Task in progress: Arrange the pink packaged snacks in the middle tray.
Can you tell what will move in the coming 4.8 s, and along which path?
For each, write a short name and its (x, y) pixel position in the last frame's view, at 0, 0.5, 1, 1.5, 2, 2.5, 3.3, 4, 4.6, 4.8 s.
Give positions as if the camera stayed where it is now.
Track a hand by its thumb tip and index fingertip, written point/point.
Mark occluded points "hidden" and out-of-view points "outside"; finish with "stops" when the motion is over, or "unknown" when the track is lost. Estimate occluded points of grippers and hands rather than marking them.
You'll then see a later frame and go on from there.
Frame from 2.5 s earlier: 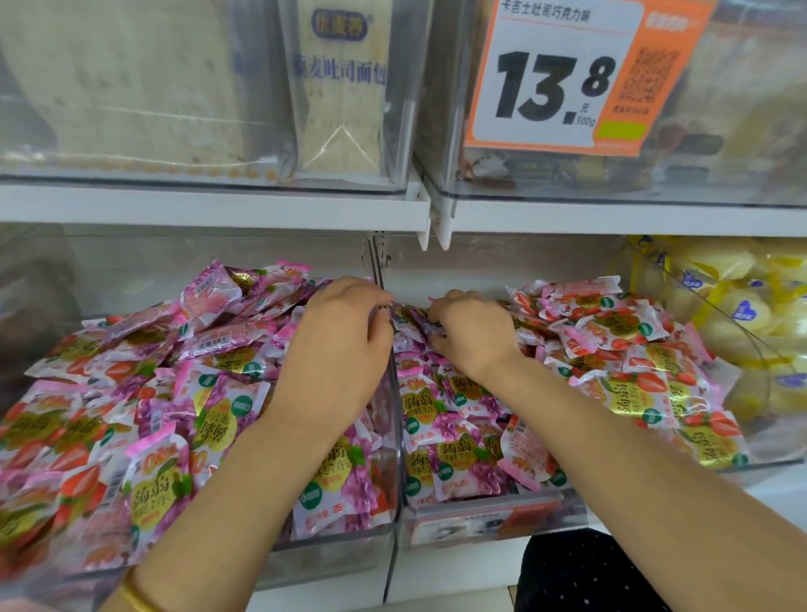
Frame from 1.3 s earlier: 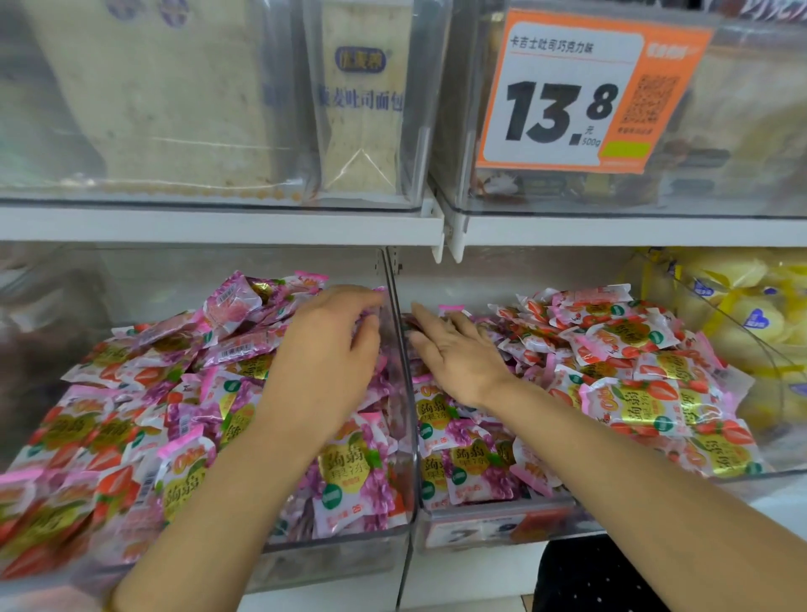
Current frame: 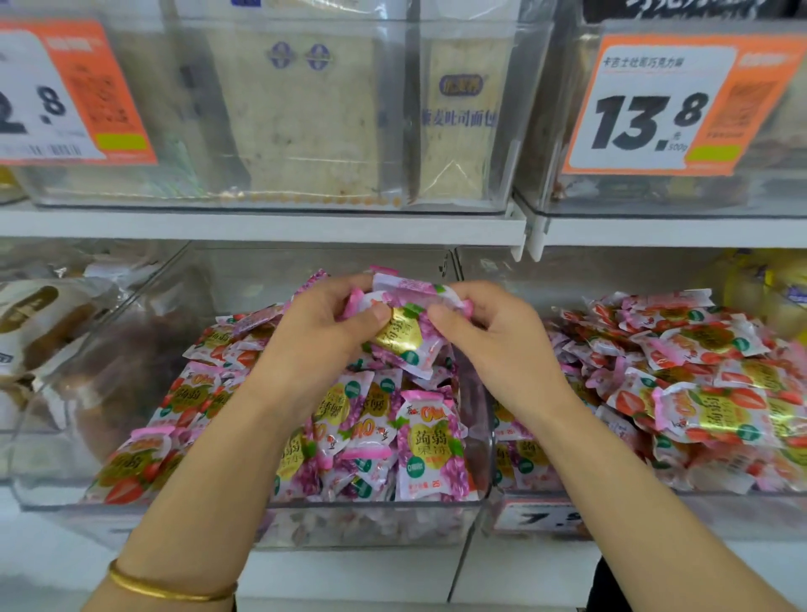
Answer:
pink grape jelly packet: (401, 332) (403, 361) (391, 359) (403, 320) (480, 339) (515, 342) (494, 301) (493, 318) hidden hidden
pink grape jelly packet: (416, 291) (422, 314) (452, 307) (486, 321) (527, 323) (548, 336) (508, 280) (517, 311) hidden hidden
pink grape jelly packet: hidden hidden hidden hidden (432, 405) (443, 329) (490, 317) hidden hidden hidden
left hand: (387, 306)/(391, 282) (398, 316)/(396, 289) (388, 333)/(394, 319) (413, 322)/(393, 319) (451, 415)/(436, 382) (434, 341)/(426, 318) (465, 319)/(477, 296) (466, 321)/(479, 295) (463, 329)/(478, 302) (424, 319)/(441, 297)
right hand: (426, 303)/(423, 306) (447, 339)/(407, 318) (445, 320)/(459, 255) (466, 323)/(459, 313) (502, 327)/(506, 317) (521, 340)/(514, 326) (493, 289)/(498, 294) (517, 312)/(545, 281) (477, 324)/(489, 307) (489, 318)/(494, 303)

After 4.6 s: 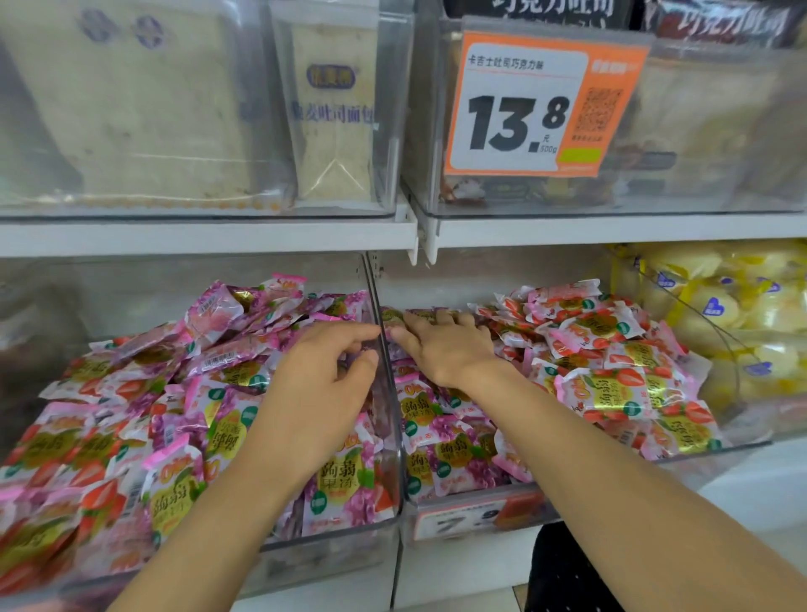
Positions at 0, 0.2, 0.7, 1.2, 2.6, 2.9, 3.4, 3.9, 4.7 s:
pink grape jelly packet: (340, 478) (340, 478) (336, 483) (348, 468) (487, 287) (481, 299) (476, 290) (412, 306) hidden
left hand: (370, 338)/(385, 307) (326, 330)/(344, 305) (299, 432)/(297, 350) (293, 387)/(305, 320) (411, 330)/(422, 308) (408, 330)/(420, 310) (408, 333)/(421, 311) (363, 316)/(375, 287) (349, 377)/(327, 311)
right hand: (393, 327)/(407, 308) (404, 320)/(411, 304) (293, 469)/(303, 401) (310, 453)/(294, 394) (499, 276)/(505, 278) (497, 297)/(501, 282) (479, 285)/(488, 288) (412, 296)/(414, 307) (371, 322)/(354, 309)

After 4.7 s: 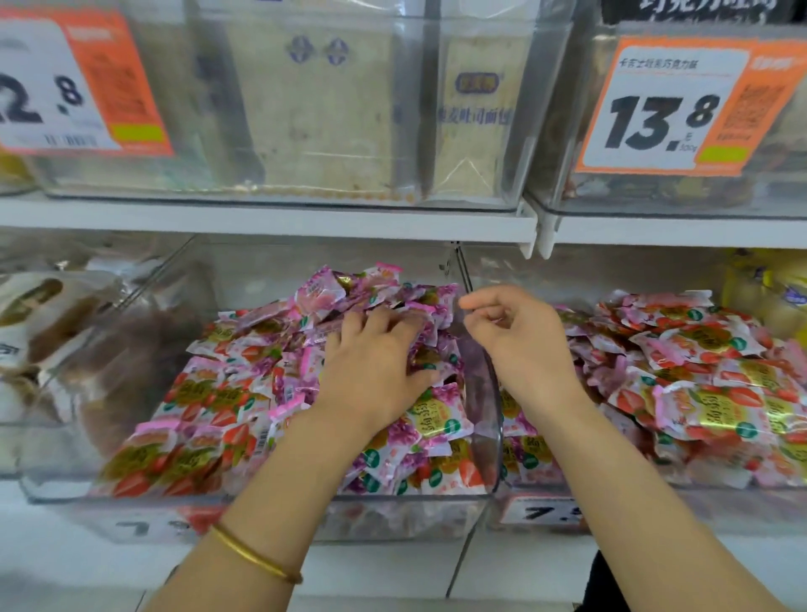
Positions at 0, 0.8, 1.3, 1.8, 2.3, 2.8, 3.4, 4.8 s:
pink grape jelly packet: hidden (423, 357) (433, 361) (465, 330) (519, 325) (644, 323) (529, 338) hidden
pink grape jelly packet: hidden (351, 406) (366, 437) (367, 355) (470, 353) (597, 343) (506, 359) (533, 380)
left hand: (444, 362)/(424, 300) (354, 424)/(369, 353) (367, 457)/(396, 396) (397, 371)/(370, 317) (483, 344)/(465, 306) (493, 318)/(492, 290) (491, 326)/(501, 310) (487, 333)/(499, 319)
right hand: (470, 312)/(456, 298) (426, 348)/(441, 345) (424, 344)/(432, 340) (469, 319)/(503, 310) (514, 336)/(535, 325) (597, 328)/(645, 308) (494, 350)/(531, 332) (565, 370)/(542, 344)

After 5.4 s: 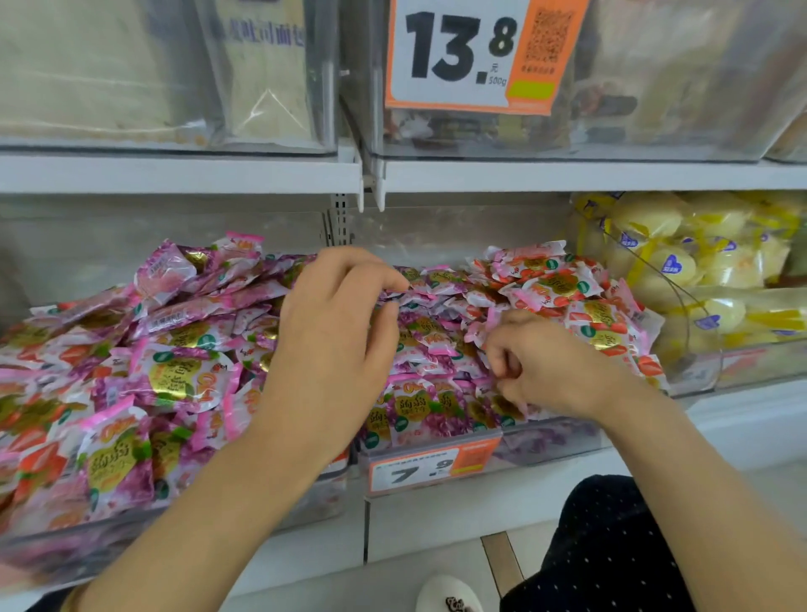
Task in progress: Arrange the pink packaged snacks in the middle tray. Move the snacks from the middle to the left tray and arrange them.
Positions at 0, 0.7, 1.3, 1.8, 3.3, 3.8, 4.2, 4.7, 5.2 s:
pink strawberry jelly packet: (492, 331) (459, 323) (426, 283) (400, 263) outside outside outside hidden hidden
bunch of pink strawberry jelly packets: hidden hidden (512, 312) (556, 260) (98, 334) outside (59, 339) (8, 380) (61, 386)
left hand: (384, 302)/(399, 285) (454, 314)/(447, 263) (421, 285)/(408, 272) (399, 266)/(385, 262) outside/(18, 389) outside outside/(23, 388) outside outside/(21, 385)
right hand: (503, 390)/(501, 379) (470, 294)/(476, 281) (499, 311)/(506, 306) (567, 234)/(583, 241) (75, 300)/(81, 312) outside (2, 313)/(58, 323) outside (49, 359)/(46, 319)

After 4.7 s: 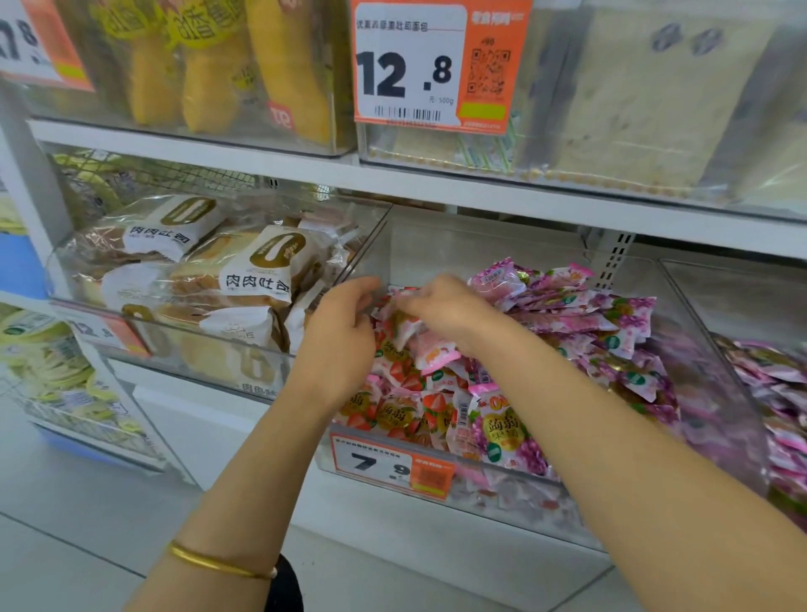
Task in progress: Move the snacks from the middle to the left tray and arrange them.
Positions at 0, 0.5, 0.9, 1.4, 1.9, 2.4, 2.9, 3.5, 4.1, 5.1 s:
bunch of pink strawberry jelly packets: (424, 338) (436, 352) (420, 301) hidden hidden hidden hidden hidden hidden hidden
pink grape jelly packet: hidden hidden hidden hidden hidden hidden (386, 308) (380, 320) (522, 307) (668, 314)
pink jelly packet with barcode: hidden hidden hidden hidden hidden hidden hidden hidden (565, 333) (710, 340)
pink jelly packet with barcode: hidden hidden hidden hidden hidden hidden hidden hidden (602, 332) (780, 397)
left hand: (355, 312)/(377, 268) (387, 365)/(410, 342) (365, 350)/(358, 285) (382, 334)/(408, 308) (399, 355)/(419, 350) (412, 293)/(424, 305) (407, 316)/(408, 313) (403, 324)/(395, 324) (561, 323)/(562, 316) (695, 347)/(703, 342)
right hand: (391, 297)/(411, 323) (441, 331)/(435, 300) (429, 291)/(410, 269) (463, 306)/(433, 285) (448, 352)/(466, 345) (493, 268)/(473, 255) (454, 292)/(445, 270) (466, 292)/(459, 297) (615, 329)/(574, 288) (771, 364)/(787, 331)

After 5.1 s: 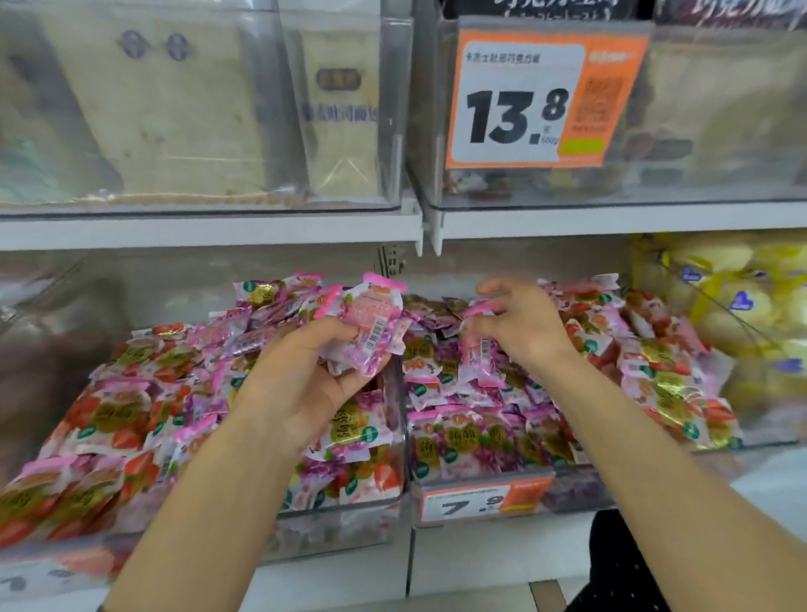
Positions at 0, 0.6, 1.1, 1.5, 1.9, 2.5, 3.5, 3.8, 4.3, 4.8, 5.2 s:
pink grape jelly packet: (330, 309) (333, 310) (353, 295) (368, 300) (378, 298) (413, 299) (478, 332) (489, 344) (478, 341) (447, 394) (432, 367)
pink strawberry jelly packet: hidden hidden hidden (387, 342) (395, 340) (418, 351) (451, 322) (452, 338) (480, 375) (506, 412) (507, 399)
pink jelly packet with barcode: (372, 323) (375, 326) (406, 327) (514, 313) (491, 359) (529, 339) hidden hidden hidden hidden hidden
pink jelly packet with barcode: (479, 347) (451, 359) hidden hidden hidden hidden hidden hidden hidden hidden hidden
left hand: (365, 333)/(363, 327) (369, 334)/(363, 326) (392, 317)/(353, 275) (372, 301)/(372, 287) (382, 297)/(381, 283) (420, 297)/(429, 288) (468, 338)/(448, 273) (451, 335)/(459, 303) (489, 366)/(467, 315) (417, 317)/(419, 289) (358, 325)/(365, 310)
right hand: (466, 321)/(476, 288) (437, 361)/(434, 346) (401, 326)/(402, 321) (505, 309)/(521, 294) (488, 345)/(508, 345) (518, 315)/(519, 285) (466, 319)/(461, 317) (474, 333)/(464, 317) (462, 322)/(456, 314) (433, 375)/(440, 359) (428, 346)/(463, 365)

